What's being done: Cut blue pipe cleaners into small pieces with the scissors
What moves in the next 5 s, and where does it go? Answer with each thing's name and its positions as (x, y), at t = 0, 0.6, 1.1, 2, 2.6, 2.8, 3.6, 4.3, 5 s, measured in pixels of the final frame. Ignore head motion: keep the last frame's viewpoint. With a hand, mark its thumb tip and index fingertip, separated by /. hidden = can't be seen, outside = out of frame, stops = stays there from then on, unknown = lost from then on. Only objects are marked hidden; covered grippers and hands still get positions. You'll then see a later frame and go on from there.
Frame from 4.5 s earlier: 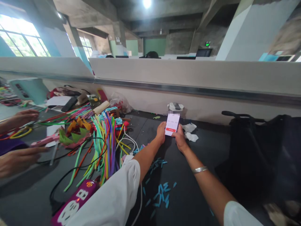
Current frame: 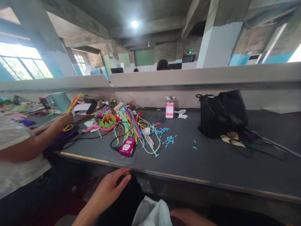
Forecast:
white charger with cable: (148, 132) (149, 135) (150, 130) (126, 126) (135, 126) (137, 121) (134, 96) (149, 107) (155, 116)
left hand: (129, 178)/(131, 171) (149, 127)/(147, 126) (150, 123)/(146, 119) (117, 117)/(121, 116) (133, 113)/(136, 118) (142, 115)/(141, 117) (141, 94)/(140, 94) (152, 105)/(150, 105) (155, 118)/(156, 122)

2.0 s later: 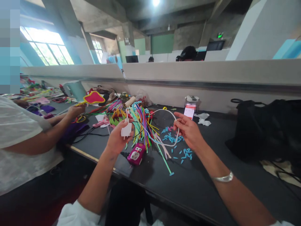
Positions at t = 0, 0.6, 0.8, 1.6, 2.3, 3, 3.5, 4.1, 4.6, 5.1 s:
white charger with cable: (136, 129) (148, 131) (151, 125) (152, 95) (164, 106) (171, 120) stops
bunch of pale pink pipe cleaners: (162, 147) (162, 147) (162, 147) (162, 147) (162, 147) (162, 147) (162, 147) (162, 147) (161, 143) (182, 155)
pile of blue pipe cleaner pieces: (178, 145) (178, 145) (178, 145) (178, 145) (178, 145) (179, 145) (183, 148) (184, 151) (187, 148) (187, 148)
left hand: (127, 122)/(133, 120) (147, 119)/(151, 123) (158, 122)/(156, 123) (162, 96)/(159, 95) (169, 104)/(165, 103) (170, 122)/(171, 126) (170, 125)/(174, 129) (179, 141)/(178, 135) (159, 150)/(161, 147) (167, 158)/(170, 150)
right hand: (174, 123)/(174, 115) (164, 130)/(162, 121) (154, 139)/(151, 130) (157, 114)/(153, 104) (160, 110)/(159, 111) (171, 128)/(169, 129) (175, 128)/(175, 133) (180, 142)/(177, 139) (161, 145)/(163, 144) (184, 156)/(185, 159)

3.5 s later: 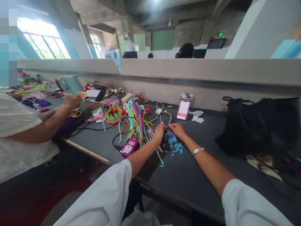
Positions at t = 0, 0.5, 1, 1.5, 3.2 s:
bunch of pale pink pipe cleaners: (159, 148) (159, 148) (154, 139) (172, 150) (183, 169)
left hand: (162, 122)/(167, 126) (170, 137)/(170, 132) (151, 146)/(153, 143) (158, 153)/(161, 145) (156, 165)/(159, 165)
right hand: (168, 125)/(169, 130) (171, 138)/(170, 135) (153, 140)/(156, 140) (174, 151)/(175, 154) unknown

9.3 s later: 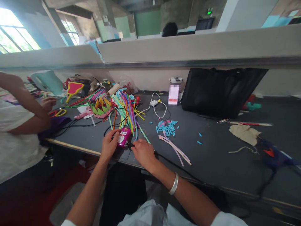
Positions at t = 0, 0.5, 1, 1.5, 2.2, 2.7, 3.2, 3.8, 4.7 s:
left hand: (118, 133)/(120, 131) (118, 133)/(120, 130) (118, 132)/(120, 131) (118, 132)/(120, 132) (135, 138)/(137, 134) (168, 125)/(170, 126) (166, 117)/(167, 116) (157, 115)/(158, 113) (150, 116)/(149, 109)
right hand: (132, 148)/(134, 146) (130, 147)/(132, 146) (129, 148)/(130, 146) (129, 148)/(129, 145) (160, 165)/(152, 153) unknown

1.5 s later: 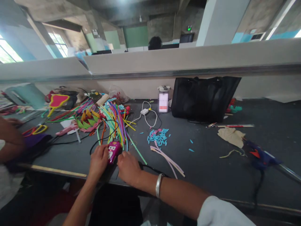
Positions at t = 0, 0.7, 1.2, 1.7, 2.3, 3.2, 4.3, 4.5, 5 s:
left hand: (107, 149)/(109, 147) (123, 156)/(126, 151) (159, 136)/(162, 137) (157, 127)/(159, 126) (149, 125)/(150, 123) (141, 126)/(141, 119) (150, 130)/(152, 130) (154, 128)/(155, 127) (158, 128)/(159, 128)
right hand: (119, 166)/(119, 162) (153, 184)/(144, 169) unknown

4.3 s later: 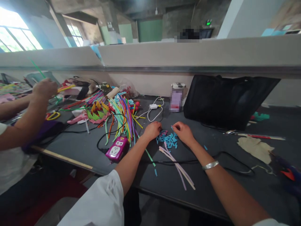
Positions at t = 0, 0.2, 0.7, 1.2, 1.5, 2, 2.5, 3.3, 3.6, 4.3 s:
left hand: (159, 129)/(162, 129) (164, 127)/(165, 125) (168, 127)/(169, 128) (161, 124)/(165, 121) (160, 128)/(162, 128) (163, 130)/(163, 129) (159, 128)/(164, 127) (161, 134)/(163, 132) (162, 133)/(163, 132) (160, 128)/(163, 128)
right hand: (173, 127)/(173, 129) (174, 125)/(174, 126) (172, 126)/(172, 124) (176, 125)/(173, 123) (167, 131)/(166, 131) (174, 126)/(173, 125) (167, 134)/(166, 133) (170, 129)/(166, 126) (166, 131)/(166, 132) (180, 121)/(177, 118)

